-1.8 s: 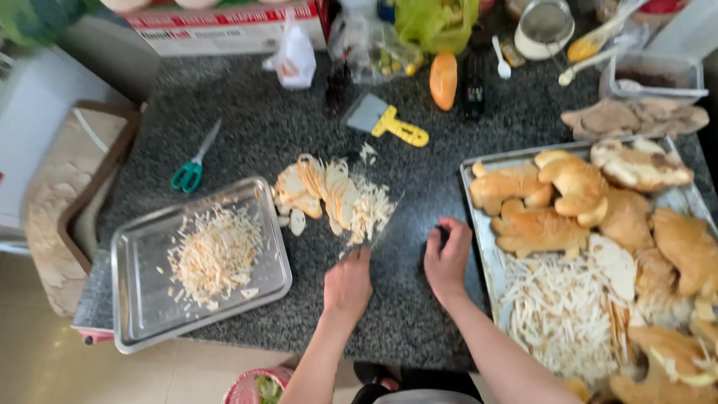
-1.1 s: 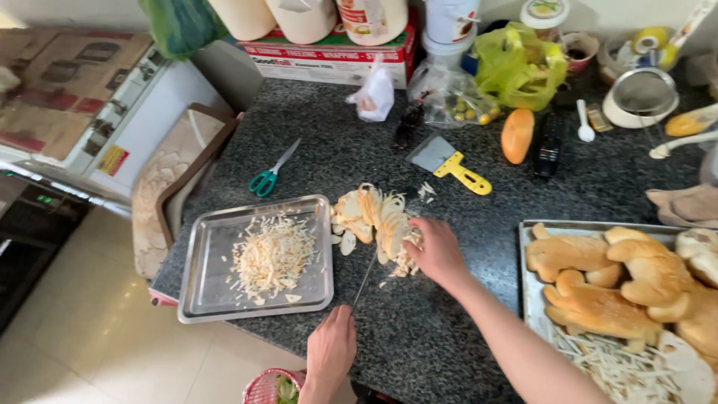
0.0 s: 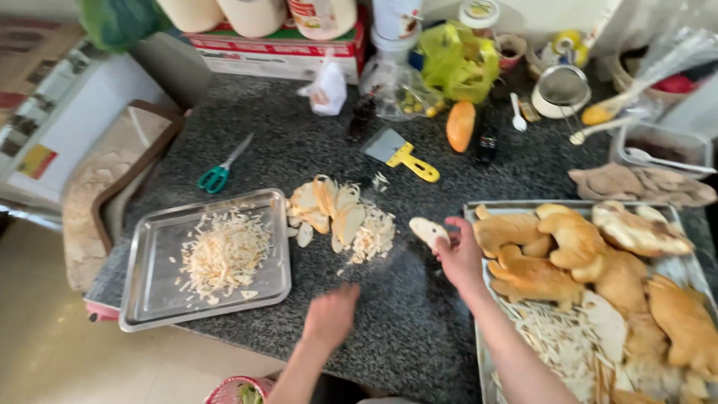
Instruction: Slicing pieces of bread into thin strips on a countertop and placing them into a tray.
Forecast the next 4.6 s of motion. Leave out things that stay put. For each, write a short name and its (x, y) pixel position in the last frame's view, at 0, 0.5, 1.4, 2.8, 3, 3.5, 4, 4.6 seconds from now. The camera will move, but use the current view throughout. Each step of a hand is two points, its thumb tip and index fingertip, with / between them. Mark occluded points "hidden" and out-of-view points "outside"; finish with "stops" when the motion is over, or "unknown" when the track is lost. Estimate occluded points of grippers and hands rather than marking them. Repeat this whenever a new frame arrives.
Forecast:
long thin knife: hidden hidden (365, 281) (381, 278) (379, 273) (384, 285) stops
oval bread slice: (430, 233) (462, 267) (395, 273) stops
left hand: (346, 304)/(351, 295) (358, 313)/(365, 304) (336, 317)/(337, 307) (360, 304)/(367, 295) (355, 310)/(359, 299) (355, 323)/(362, 311) stops
right hand: (441, 243)/(448, 222) (469, 280)/(480, 264) (391, 280)/(397, 272) stops

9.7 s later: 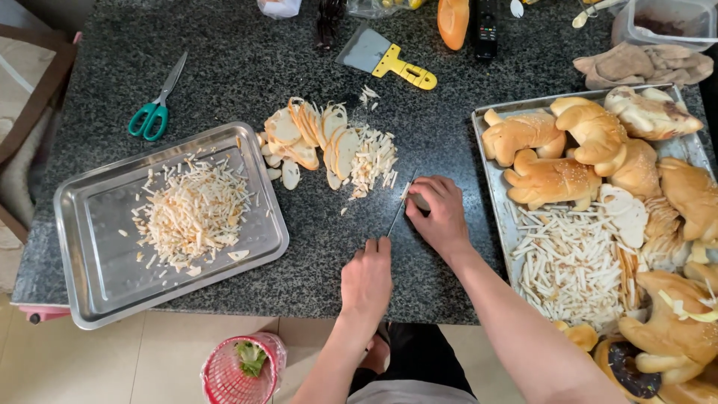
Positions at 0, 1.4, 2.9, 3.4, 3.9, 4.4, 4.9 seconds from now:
long thin knife: (397, 213) (398, 213) (392, 216) (378, 234) (388, 223) (392, 231) (394, 228)
left hand: (375, 260)/(379, 243) (378, 261)/(381, 246) (385, 251)/(374, 239) (355, 285)/(353, 268) (369, 280)/(358, 283) (371, 286)/(361, 291) (374, 280)/(364, 283)

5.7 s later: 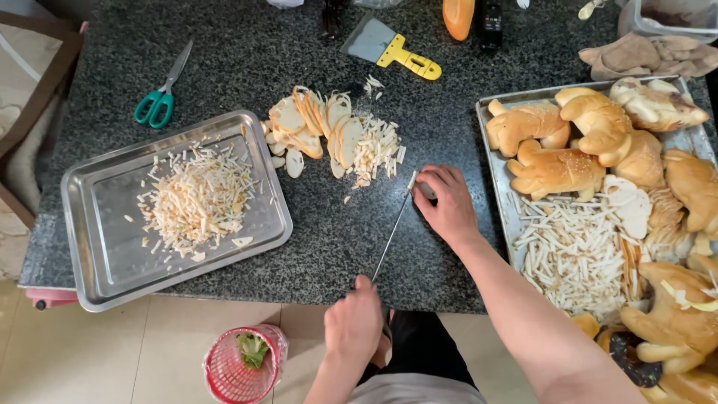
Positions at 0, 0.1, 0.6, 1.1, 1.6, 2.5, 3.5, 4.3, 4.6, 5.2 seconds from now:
long thin knife: (393, 233) (397, 223) (385, 222) (399, 226) (402, 220) (394, 244) (403, 221) (405, 223) (396, 242) (392, 230)
left hand: (371, 291)/(359, 295) (378, 281)/(369, 280) (369, 280)/(358, 284) (380, 285)/(372, 289) (385, 274)/(374, 277) (377, 307)/(364, 313) (385, 271)/(373, 275) (390, 271)/(378, 274) (384, 307)/(365, 306) (383, 285)/(367, 287)

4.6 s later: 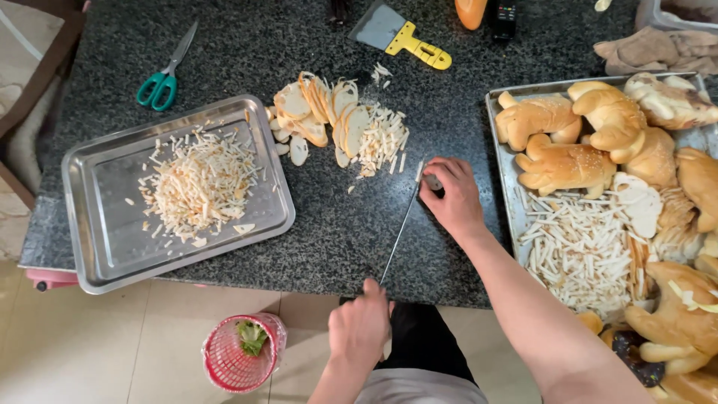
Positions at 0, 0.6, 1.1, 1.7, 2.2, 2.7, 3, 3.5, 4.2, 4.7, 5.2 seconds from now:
long thin knife: (399, 235) (396, 222) (403, 220) (410, 209) (402, 225) (393, 235) (398, 220) (404, 219) (408, 212) (401, 224) (406, 218)
left hand: (385, 300)/(366, 299) (385, 278)/(369, 279) (387, 269)/(373, 269) (392, 257)/(380, 262) (381, 278)/(372, 281) (370, 298)/(358, 302) (382, 270)/(370, 274) (384, 272)/(372, 275) (387, 265)/(377, 266) (386, 293)/(370, 283) (388, 269)/(375, 271)

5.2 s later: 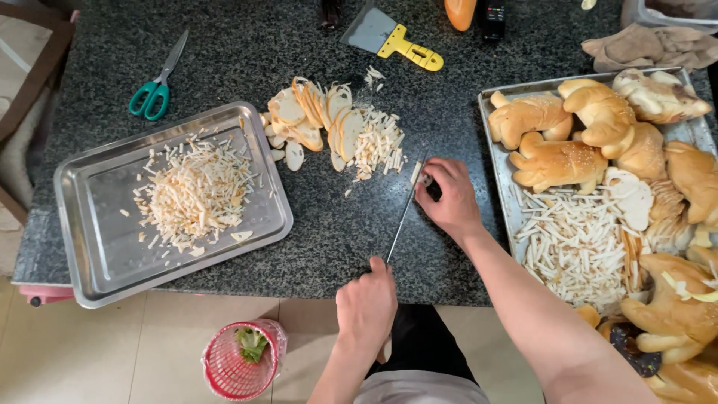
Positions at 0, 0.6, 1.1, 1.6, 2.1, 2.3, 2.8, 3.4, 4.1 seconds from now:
long thin knife: (403, 220) (403, 214) (404, 213) (403, 222) (392, 229) (401, 225) (399, 227) (405, 214) (391, 235)
left hand: (386, 271)/(373, 273) (388, 263)/(376, 269) (388, 261)/(378, 266) (385, 275)/(374, 281) (386, 291)/(367, 289) (383, 279)/(371, 283) (383, 280)/(372, 284) (390, 267)/(379, 273) (384, 297)/(365, 299)

